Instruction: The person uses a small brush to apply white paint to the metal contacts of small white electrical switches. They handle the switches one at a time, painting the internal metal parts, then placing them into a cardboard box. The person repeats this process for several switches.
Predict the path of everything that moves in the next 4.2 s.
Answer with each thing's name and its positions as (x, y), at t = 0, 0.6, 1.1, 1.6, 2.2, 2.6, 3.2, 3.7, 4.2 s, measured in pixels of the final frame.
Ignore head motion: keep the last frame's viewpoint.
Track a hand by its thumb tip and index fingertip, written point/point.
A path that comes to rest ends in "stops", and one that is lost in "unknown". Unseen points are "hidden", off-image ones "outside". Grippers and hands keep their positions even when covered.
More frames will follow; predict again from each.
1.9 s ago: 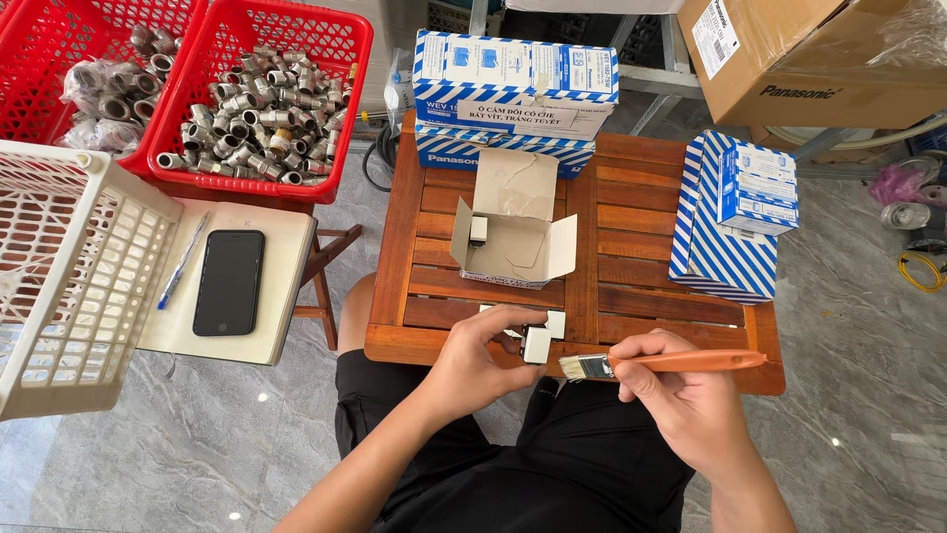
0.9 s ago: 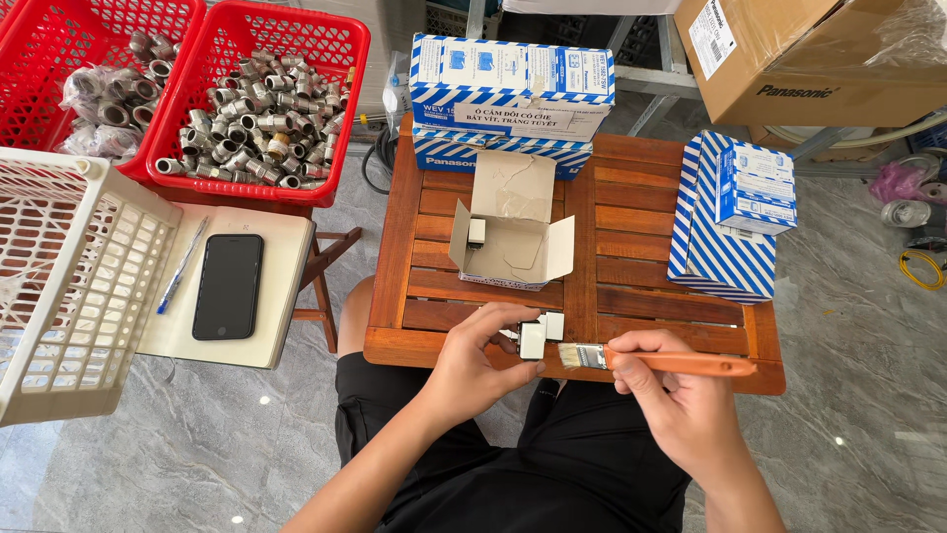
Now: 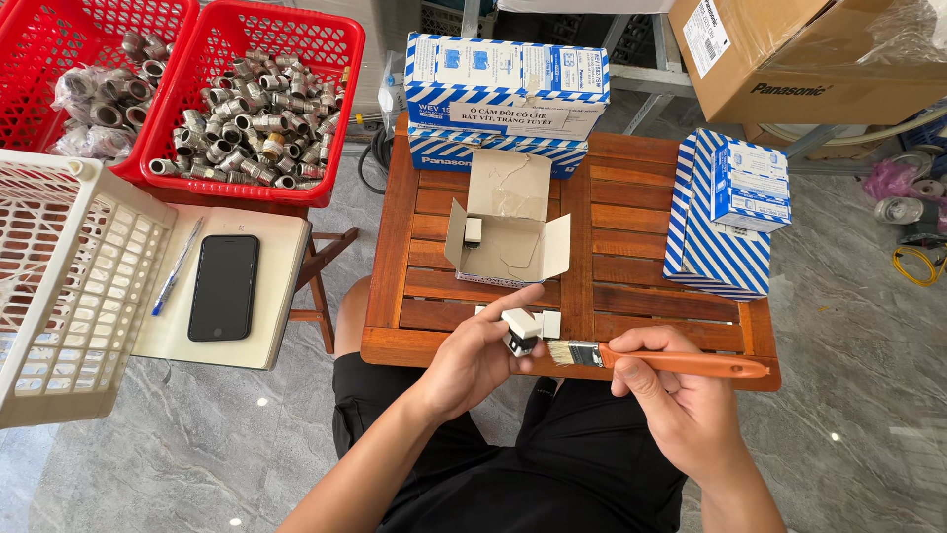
small paintbrush with orange handle: (658, 361) (611, 384) (597, 398) (634, 361) (625, 355) (644, 343) (642, 343) (628, 358) (646, 346)
small white and black electrical switch: (521, 330) (519, 337) (532, 348) (531, 342) (540, 336) (543, 326) (550, 333) (545, 329) (543, 329)
left hand: (506, 321)/(539, 288) (509, 323)/(540, 301) (524, 325)/(551, 328) (518, 318)/(543, 323) (527, 318)/(547, 319) (532, 308)/(552, 309) (541, 315)/(560, 313) (533, 312)/(553, 310) (531, 307)/(556, 308)
right hand: (620, 360)/(614, 345) (571, 390)/(566, 375) (558, 398)/(554, 388) (595, 347)/(597, 349) (597, 332)/(595, 336) (603, 325)/(607, 322) (596, 337)/(604, 320) (596, 351)/(595, 332) (607, 326)/(607, 321)

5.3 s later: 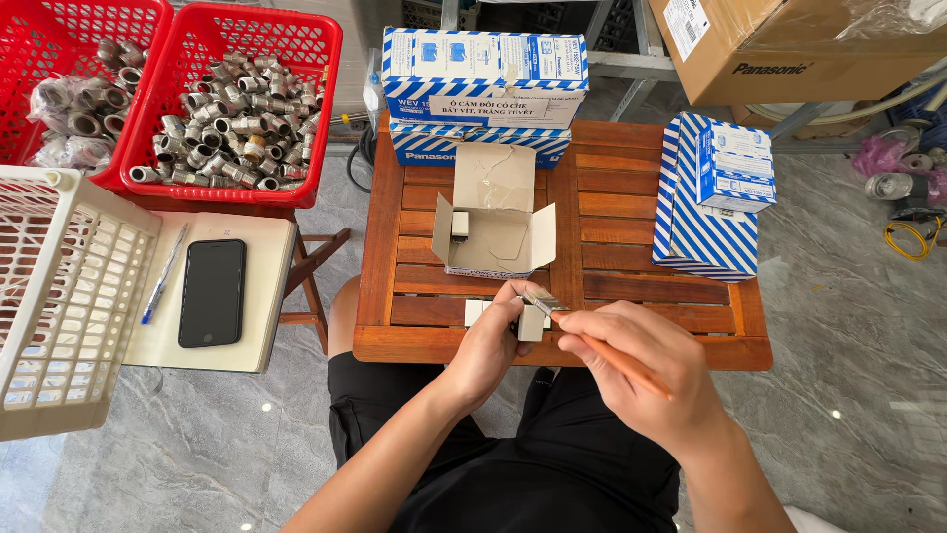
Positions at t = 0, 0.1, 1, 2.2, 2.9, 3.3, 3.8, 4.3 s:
small paintbrush with orange handle: (595, 342) (589, 361) (646, 349) (566, 367) (565, 362) (570, 376) (598, 332) (649, 328)
left hand: (517, 300)/(540, 301) (517, 306)/(538, 301) (522, 290)/(522, 298) (503, 284)/(534, 283) (499, 281)/(536, 302) (498, 280)/(531, 304) (507, 283)/(533, 301) (517, 285)/(540, 279)
right hand: (560, 340)/(562, 326) (561, 354)/(556, 335) (597, 350)/(593, 343) (535, 352)/(534, 347) (543, 370)/(533, 352) (538, 387)/(530, 372) (565, 345)/(558, 329) (618, 314)/(613, 311)

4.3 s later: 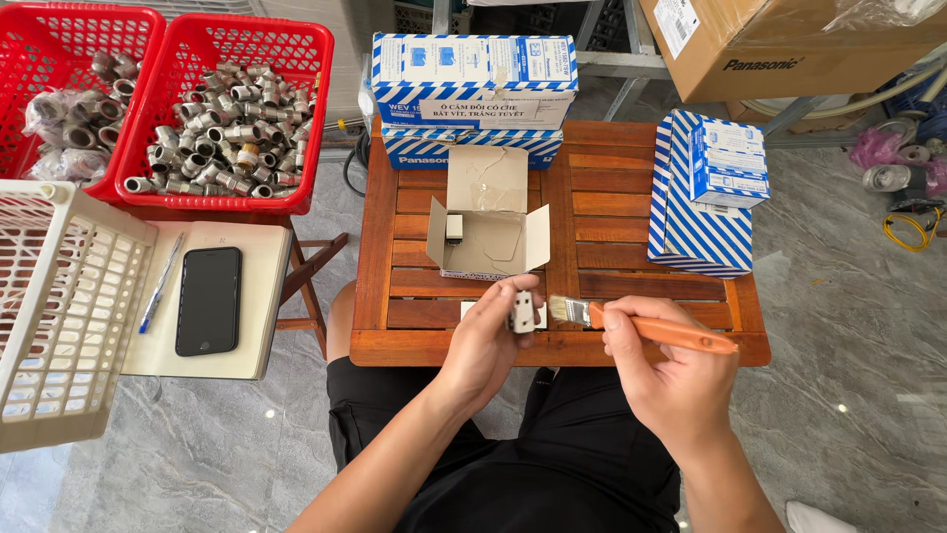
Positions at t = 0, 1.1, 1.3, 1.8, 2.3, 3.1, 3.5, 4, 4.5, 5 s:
small paintbrush with orange handle: (642, 326) (601, 337) (570, 368) (579, 349) (589, 342) (573, 365) (624, 329) (634, 324) (610, 324) (618, 313)
left hand: (512, 286)/(535, 280) (490, 281)/(529, 285) (492, 280)/(530, 287) (492, 280)/(541, 300) (492, 281)/(541, 301) (493, 281)/(539, 301) (519, 294)/(517, 300) (488, 276)/(530, 283) (499, 278)/(542, 281) (495, 277)/(540, 277)
right hand: (611, 312)/(606, 310) (576, 320)/(575, 316) (539, 354)/(536, 349) (550, 359)/(542, 339) (559, 351)/(551, 337) (544, 375)/(543, 367) (587, 329)/(582, 312) (601, 310)/(593, 309) (572, 313)/(572, 304) (589, 302)/(586, 296)

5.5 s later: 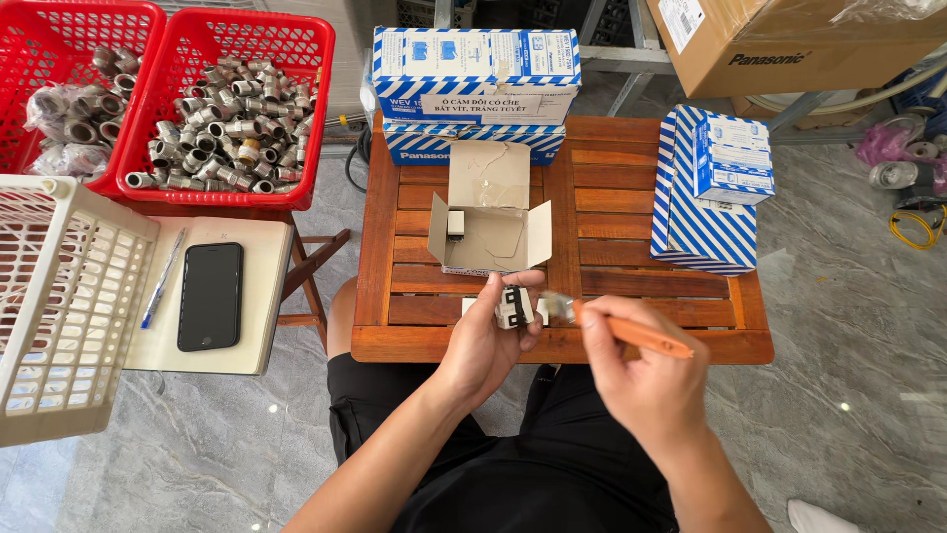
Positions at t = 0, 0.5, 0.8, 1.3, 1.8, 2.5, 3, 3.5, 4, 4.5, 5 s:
small paintbrush with orange handle: (616, 327) (570, 350) (568, 375) (585, 350) (609, 348) (665, 333) (655, 333) (614, 346) (597, 370) (605, 358) (641, 333)
small white and black electrical switch: (513, 308) (514, 314) (512, 315) (514, 313) (514, 311) (531, 318) stops
left hand: (495, 274)/(538, 276) (495, 275)/(546, 289) (496, 275)/(549, 290) (512, 284)/(541, 282) (512, 284)/(553, 283) (559, 322)/(559, 297) (549, 328)/(548, 299) (542, 319)/(544, 305) (535, 332)/(549, 297) (540, 332)/(549, 306) (539, 329)/(544, 293)
right hand: (579, 314)/(576, 309) (541, 359)/(535, 344) (540, 373)/(531, 353) (551, 350)/(543, 352) (576, 356)/(568, 350) (630, 329)/(619, 325) (622, 323)/(614, 323) (586, 339)/(580, 329) (569, 365)/(558, 351) (572, 368)/(562, 351) (596, 331)/(592, 333)

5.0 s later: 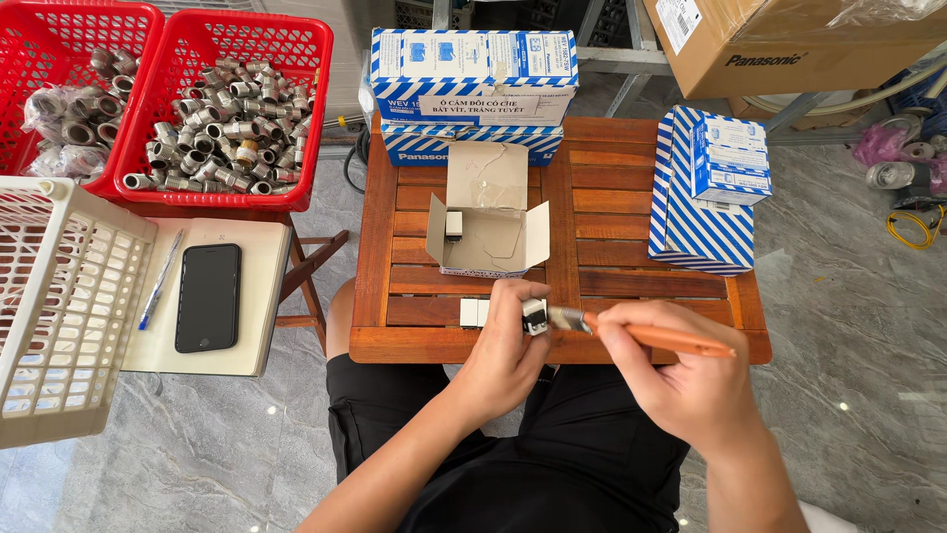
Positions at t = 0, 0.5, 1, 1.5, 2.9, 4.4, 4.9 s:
small paintbrush with orange handle: (639, 333) (619, 328) (600, 351) (670, 317) (619, 379) (644, 329) (675, 328)
left hand: (539, 330)/(544, 294) (540, 329)/(544, 292) (532, 326)/(543, 289) (561, 328)/(555, 283) (557, 339)/(551, 304) (556, 333)/(542, 297) (551, 327)/(532, 295)
right hand: (595, 332)/(591, 333) (590, 311)/(591, 307) (570, 336)/(567, 329) (639, 304)/(630, 303) (587, 379)/(578, 362) (615, 311)/(616, 310) (647, 315)/(641, 310)

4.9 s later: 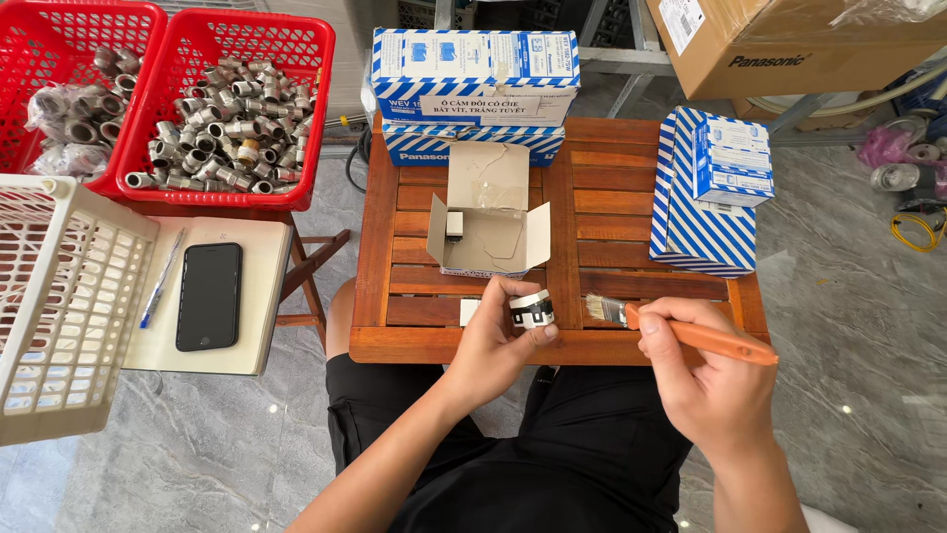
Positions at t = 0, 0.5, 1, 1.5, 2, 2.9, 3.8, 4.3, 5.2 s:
small paintbrush with orange handle: (678, 330) (675, 344) (680, 349) (665, 347) (662, 345) (639, 327) (678, 349) (672, 354) (673, 343)
small white and black electrical switch: (531, 309) (532, 303) (533, 314) (530, 316) (536, 312) (574, 338) hidden hidden (473, 227)
left hand: (552, 327)/(534, 296) (529, 312)/(545, 276) (553, 322)/(548, 285) (555, 329)/(535, 303) (551, 327)/(539, 290) (577, 366)/(581, 311) (470, 241)/(478, 226) (469, 242)/(474, 224) (446, 231)/(455, 224)
right hand: (649, 316)/(643, 311) (646, 330)/(638, 330) (651, 338)/(643, 335) (637, 335)/(628, 331) (633, 337)/(627, 332) (580, 359)/(626, 350) (625, 356)/(667, 376) (621, 362)/(665, 380) (619, 347)/(663, 370)

